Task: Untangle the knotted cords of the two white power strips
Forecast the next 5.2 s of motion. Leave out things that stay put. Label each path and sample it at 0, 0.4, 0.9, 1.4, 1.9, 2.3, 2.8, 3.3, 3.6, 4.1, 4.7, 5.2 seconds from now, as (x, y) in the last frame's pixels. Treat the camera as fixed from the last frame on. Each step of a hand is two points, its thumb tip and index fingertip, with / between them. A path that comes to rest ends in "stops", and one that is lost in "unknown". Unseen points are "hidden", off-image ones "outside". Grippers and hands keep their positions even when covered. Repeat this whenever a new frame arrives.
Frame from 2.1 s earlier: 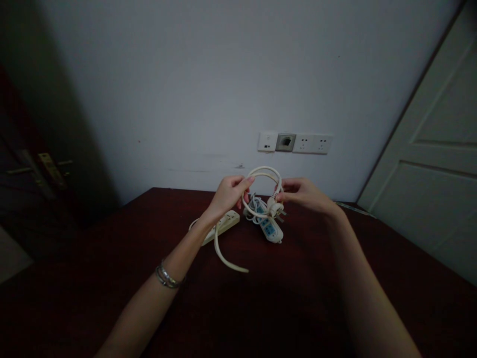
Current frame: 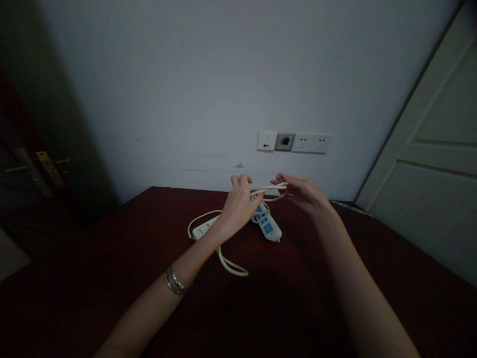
off-white power strip cord with plug: (265, 199) (270, 199) (287, 210) (302, 221) (313, 229) (319, 239) (331, 238) (283, 227) (283, 228) (269, 226) (265, 232) (257, 220)
left hand: (263, 194)/(256, 186) (268, 197)/(260, 206) (284, 216)/(289, 227) (308, 250)/(305, 257) (324, 281)/(318, 281) (330, 304)/(328, 304) (339, 270)/(344, 298) (276, 198)/(297, 212) (278, 202)/(287, 208) (279, 208)/(288, 212) (285, 218)/(290, 220) (276, 202)/(279, 208)
right hand: (281, 177)/(279, 178) (283, 183)/(284, 170) (286, 186)/(288, 175) (296, 190)/(303, 185) unknown

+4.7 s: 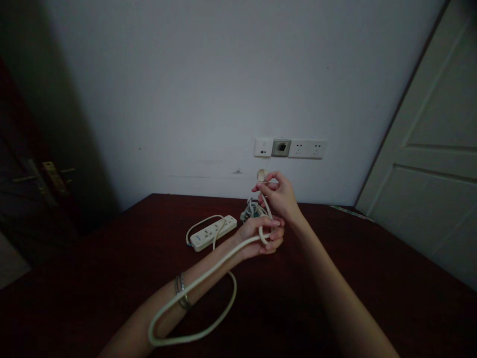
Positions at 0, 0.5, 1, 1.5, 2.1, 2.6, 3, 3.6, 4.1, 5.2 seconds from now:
off-white power strip cord with plug: (258, 238) (251, 226) (261, 218) (271, 213) (275, 220) (276, 219) (293, 231) (290, 233) (283, 200) (257, 223)
left hand: (276, 224)/(281, 226) (269, 208)/(272, 214) (276, 223)/(276, 229) (274, 218)/(275, 230) (280, 228)/(278, 236) (283, 226)/(277, 238) (278, 275)/(260, 289) (233, 278)/(238, 281) (226, 182)/(233, 185) (268, 210)/(270, 218)
right hand: (257, 183)/(268, 181) (251, 190)/(249, 190) (261, 184)/(259, 185) (263, 188)/(263, 190) (268, 197)/(268, 196) (273, 182)/(270, 181) (297, 175)/(293, 173) (349, 177)/(347, 172) (348, 160)/(342, 161) (264, 176)/(266, 179)

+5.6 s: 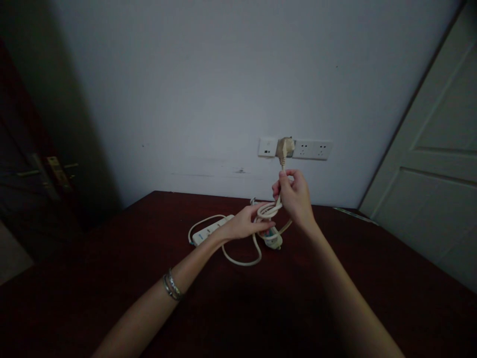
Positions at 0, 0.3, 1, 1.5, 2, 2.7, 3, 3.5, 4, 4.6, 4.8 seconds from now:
off-white power strip cord with plug: (266, 214) (268, 212) (277, 225) (251, 212) (256, 203) (255, 220) (256, 222) (257, 225) (264, 214) (259, 222) (257, 220)
left hand: (278, 228)/(279, 215) (275, 224)/(279, 222) (283, 239)/(289, 243) (255, 198)/(260, 210) (256, 198)/(254, 213) (259, 202)/(259, 212) (261, 204)/(263, 213) (261, 206)/(263, 213) (263, 212)/(266, 218) (261, 203)/(255, 215) (257, 200)/(253, 211)
right hand: (280, 171)/(281, 176) (289, 167)/(293, 175) (320, 164)/(322, 172) (292, 178)/(291, 173) (270, 205)/(264, 199) (277, 207)/(277, 212) (279, 208)/(282, 215) (277, 207)/(279, 211) (284, 198)/(280, 210) (269, 212)/(256, 195) (260, 205)/(259, 205)

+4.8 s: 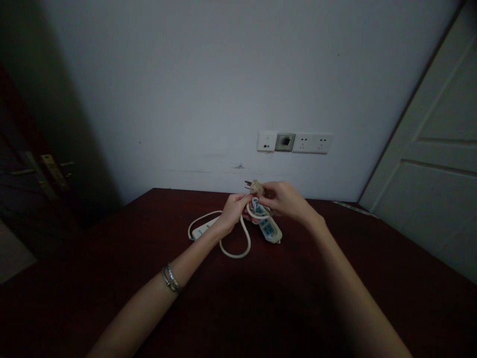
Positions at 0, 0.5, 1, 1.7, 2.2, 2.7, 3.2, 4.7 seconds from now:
off-white power strip cord with plug: (256, 215) (253, 213) (255, 210) (266, 227) (267, 226) (277, 199) (287, 213) (309, 221)
left hand: (255, 194)/(251, 206) (252, 195)/(254, 190) (255, 198)/(259, 199) (268, 215)/(269, 214) (272, 212)/(275, 218) (259, 195)/(273, 199) (284, 227)/(287, 241) (311, 268)/(308, 276)
right hand: (258, 199)/(257, 200) (256, 188)/(255, 188) (258, 177)/(258, 183) (245, 198)/(247, 205) (262, 173)/(260, 181) (288, 159)/(281, 165) (290, 185)/(292, 183) (311, 195)/(315, 191)

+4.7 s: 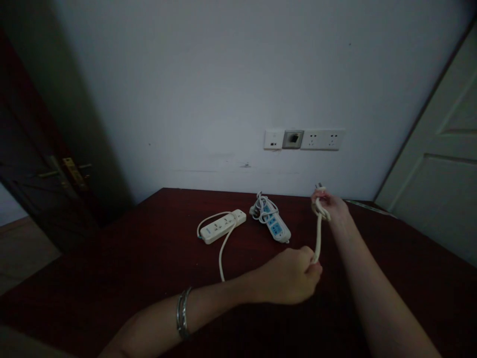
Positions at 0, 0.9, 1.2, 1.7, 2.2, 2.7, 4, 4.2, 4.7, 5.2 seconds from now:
off-white power strip cord with plug: (320, 221) (297, 238) (305, 228) (303, 221) (247, 235) (270, 211) (270, 205) (268, 204) (266, 209) (260, 213)
left hand: (322, 269)/(319, 277) (238, 264)/(241, 263) (225, 240)/(221, 239) (243, 191)/(247, 197) (282, 236)/(279, 241) (280, 228)/(272, 239) (257, 222)/(263, 225) (252, 215)/(261, 213) (255, 198)/(262, 200) (256, 197)/(260, 200)
right hand: (322, 194)/(326, 190) (390, 180)/(394, 174) unknown

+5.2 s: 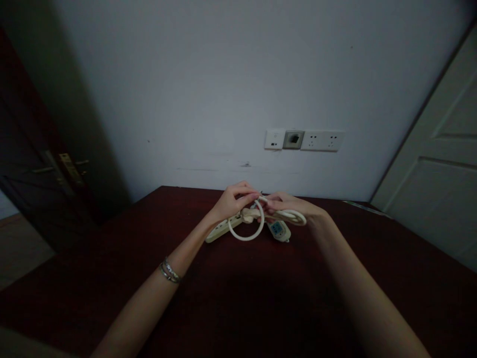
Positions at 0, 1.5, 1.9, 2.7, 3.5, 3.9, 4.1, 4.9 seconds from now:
off-white power strip cord with plug: (262, 212) (254, 212) (251, 210) (252, 210) (261, 202) (262, 203) (264, 204) (268, 203)
left hand: (258, 196)/(262, 199) (250, 203)/(255, 188) (250, 198)/(250, 190) (245, 194)/(245, 191) (248, 186)/(256, 188) (265, 199)/(270, 194) (272, 208)/(275, 200) (267, 224)/(265, 202)
right hand: (264, 205)/(260, 216) (261, 212)/(248, 189) (254, 211)/(245, 191) (246, 200)/(247, 196) (272, 177)/(282, 173) (274, 181)/(282, 179) (276, 178)/(285, 178) (283, 168)/(293, 167)

